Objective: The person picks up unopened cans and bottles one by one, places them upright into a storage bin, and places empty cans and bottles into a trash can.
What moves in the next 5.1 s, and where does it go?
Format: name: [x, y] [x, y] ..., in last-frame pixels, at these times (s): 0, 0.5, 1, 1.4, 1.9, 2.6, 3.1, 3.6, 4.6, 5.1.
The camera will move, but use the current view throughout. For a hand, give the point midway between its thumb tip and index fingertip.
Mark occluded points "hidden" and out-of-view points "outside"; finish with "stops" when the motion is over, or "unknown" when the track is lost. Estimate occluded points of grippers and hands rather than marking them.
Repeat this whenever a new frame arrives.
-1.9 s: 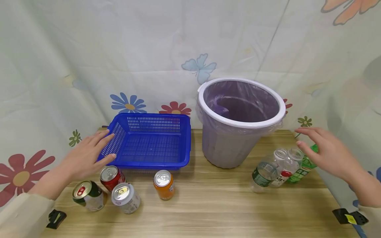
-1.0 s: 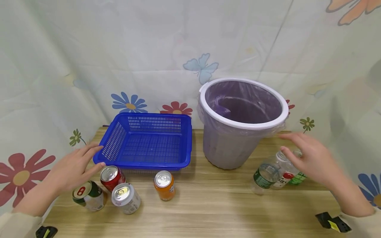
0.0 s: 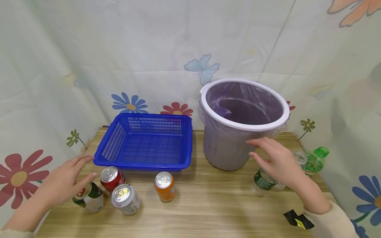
left hand: [103, 165] [101, 168] [102, 174] [104, 176] [105, 180] [106, 185] [105, 187] [104, 188] [104, 192] [104, 193]
right hand: [250, 147] [241, 151] [230, 154] [222, 154] [214, 155] [206, 152] [201, 150] [198, 148] [192, 143] [191, 144]

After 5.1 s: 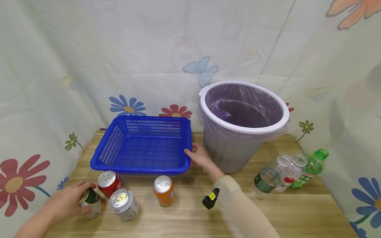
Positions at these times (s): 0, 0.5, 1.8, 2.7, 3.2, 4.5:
green and white can: [90, 202] [90, 203] [90, 202] [88, 194] [85, 188] [89, 164]
left hand: [101, 197] [101, 198] [101, 199] [96, 191] [94, 185] [97, 162]

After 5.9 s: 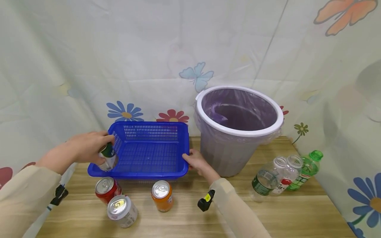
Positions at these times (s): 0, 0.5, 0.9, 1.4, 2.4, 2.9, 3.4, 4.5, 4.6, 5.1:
green and white can: [107, 156] [111, 153] [116, 153] [119, 155] [121, 156] [122, 155] [121, 153] [122, 151] [122, 151] [123, 148]
left hand: [116, 152] [120, 151] [123, 151] [127, 153] [129, 152] [130, 152] [129, 150] [130, 147] [130, 146] [131, 143]

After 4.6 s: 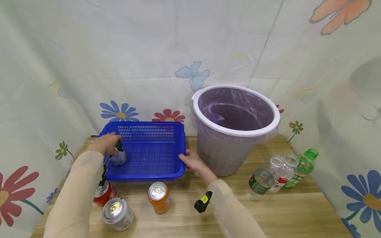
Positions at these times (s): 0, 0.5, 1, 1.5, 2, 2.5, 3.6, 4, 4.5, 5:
green and white can: [117, 152] [118, 149] [118, 147] [119, 145] [120, 143] [121, 140] stops
left hand: [126, 148] [126, 144] [126, 139] [127, 138] [128, 135] [129, 133] [128, 132] [129, 132] [131, 129] [130, 128]

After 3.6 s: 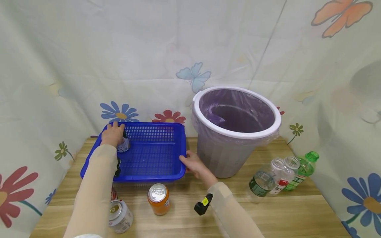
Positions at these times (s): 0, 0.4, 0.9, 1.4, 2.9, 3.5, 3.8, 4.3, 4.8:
left hand: [128, 132] [129, 132] [131, 130] [130, 129] [124, 132] [121, 144] [117, 151] [113, 161] [113, 170]

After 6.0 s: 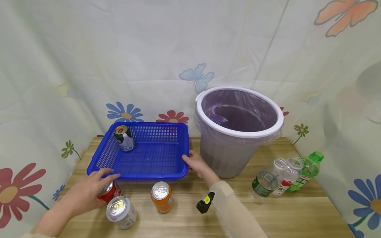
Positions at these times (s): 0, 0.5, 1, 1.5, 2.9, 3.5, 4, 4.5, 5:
left hand: [120, 187] [119, 190] [118, 192] [117, 195] [119, 197] [119, 197] [118, 197] [116, 196] [113, 193]

